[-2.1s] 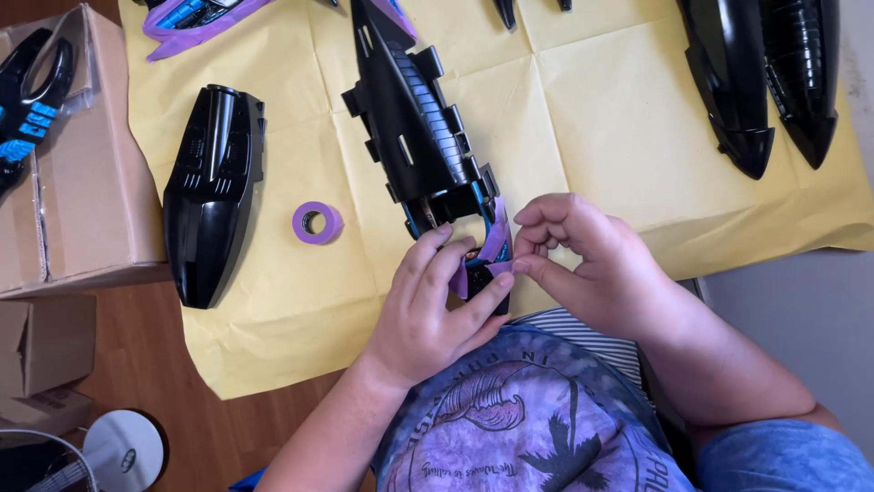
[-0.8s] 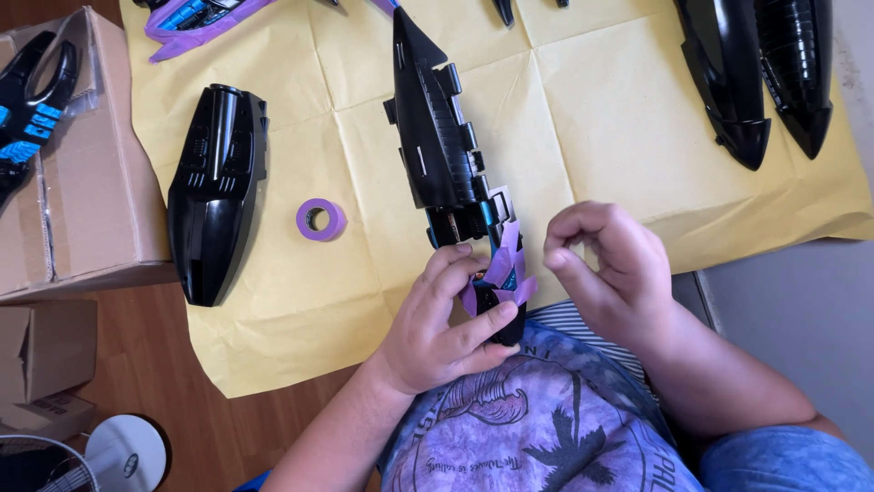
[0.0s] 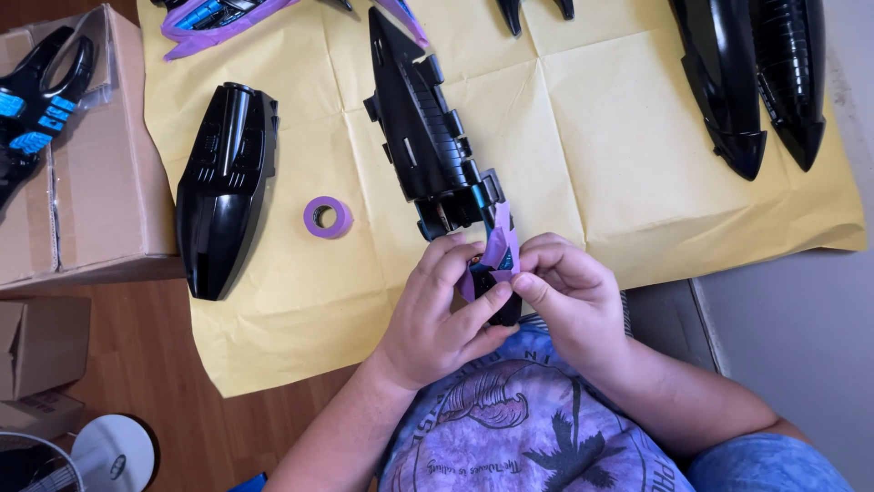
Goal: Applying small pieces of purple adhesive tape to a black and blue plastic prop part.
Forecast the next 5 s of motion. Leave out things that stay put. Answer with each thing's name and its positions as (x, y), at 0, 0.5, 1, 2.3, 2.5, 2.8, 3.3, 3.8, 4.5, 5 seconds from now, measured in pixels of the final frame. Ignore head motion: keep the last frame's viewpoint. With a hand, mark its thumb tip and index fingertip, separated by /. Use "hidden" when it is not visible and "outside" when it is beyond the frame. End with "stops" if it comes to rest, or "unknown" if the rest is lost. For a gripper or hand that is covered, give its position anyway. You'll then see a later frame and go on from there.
black and blue plastic prop part: (445, 189) (457, 183) (468, 168) (416, 140) (416, 140) (416, 140) (416, 140) (416, 140) (421, 140) (426, 150)
purple tape roll: (328, 217) (328, 217) (328, 217) (360, 236) (436, 283) (430, 276) (432, 286) (427, 305) (329, 215) (329, 215)
small purple tape piece: (505, 275) (516, 272) (517, 252) (464, 199) (464, 199) (464, 199) (464, 199) (464, 199) (468, 202) (444, 229)
small purple tape piece: hidden hidden hidden hidden hidden hidden hidden hidden (543, 178) (512, 185)
left hand: (518, 327)/(518, 280) (516, 329)/(508, 266) (519, 310)/(500, 254) (379, 247)/(364, 242) (454, 310)/(431, 294) (458, 288)/(434, 286) (460, 294)/(431, 301) (427, 301)/(421, 316) (506, 254)/(446, 166) (452, 261)/(437, 177)
right hand: (521, 270)/(526, 266) (541, 257)/(529, 265) (520, 248)/(530, 255) (511, 227)/(503, 215) (464, 291)/(458, 258) (485, 279)/(482, 280) (471, 295)/(470, 262) (480, 348)/(473, 336) (548, 177)/(555, 129) (512, 177)/(511, 173)

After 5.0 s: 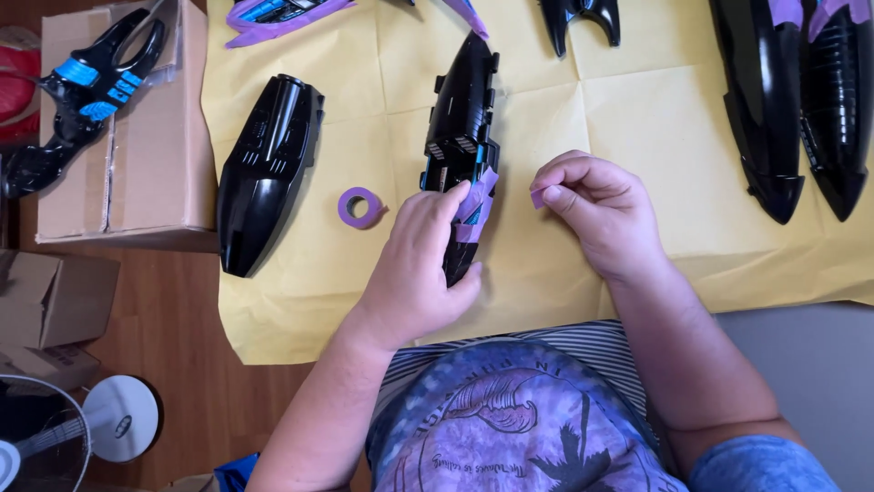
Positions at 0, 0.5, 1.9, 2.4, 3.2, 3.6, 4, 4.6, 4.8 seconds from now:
black and blue plastic prop part: (460, 154) (470, 164) (481, 161) (483, 160) (487, 159) stops
small purple tape piece: (539, 197) (519, 221) (474, 219) (476, 218) (481, 216) (467, 222) (467, 226) hidden hidden
left hand: (472, 265)/(468, 182) (493, 279)/(481, 193) (459, 224)/(452, 236) (463, 225)/(452, 235) (465, 229)/(452, 237) (468, 231)/(452, 241) (458, 237)/(439, 249) (464, 248)/(427, 215) (461, 253)/(425, 216)
right hand: (540, 190)/(540, 185) (519, 226)/(525, 198) (482, 201)/(481, 200) (484, 201)/(480, 204) (476, 212)/(475, 206) (473, 216)/(475, 201) (473, 217)/(473, 202) (467, 224)/(477, 201) (466, 223)/(475, 200)

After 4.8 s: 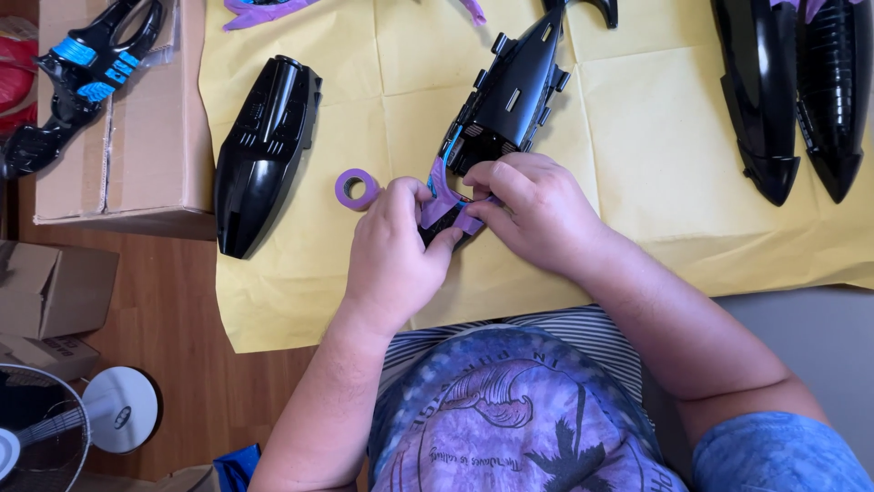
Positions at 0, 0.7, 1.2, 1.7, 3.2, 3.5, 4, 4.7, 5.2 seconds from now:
black and blue plastic prop part: (488, 137) (481, 136) (481, 136) (481, 136) (498, 148) (495, 148) (492, 151) (493, 153) (500, 150)
purple tape roll: (356, 189) (368, 194) (423, 248) (428, 266) (338, 188) stops
left hand: (458, 235)/(422, 196) (377, 216)/(366, 208) (441, 253)/(430, 266) (448, 276)/(430, 287) (488, 227)/(468, 182) (486, 225)/(467, 182) (484, 226)/(465, 183) (484, 228)/(467, 186) (492, 232)/(471, 190)
right hand: (463, 204)/(472, 180) (468, 196)/(468, 182) (462, 248)/(464, 250) (459, 273)/(460, 281) (511, 196)/(511, 196) (509, 191)/(511, 193) (509, 192)/(511, 193) (502, 195)/(510, 197) (511, 186)/(543, 168)

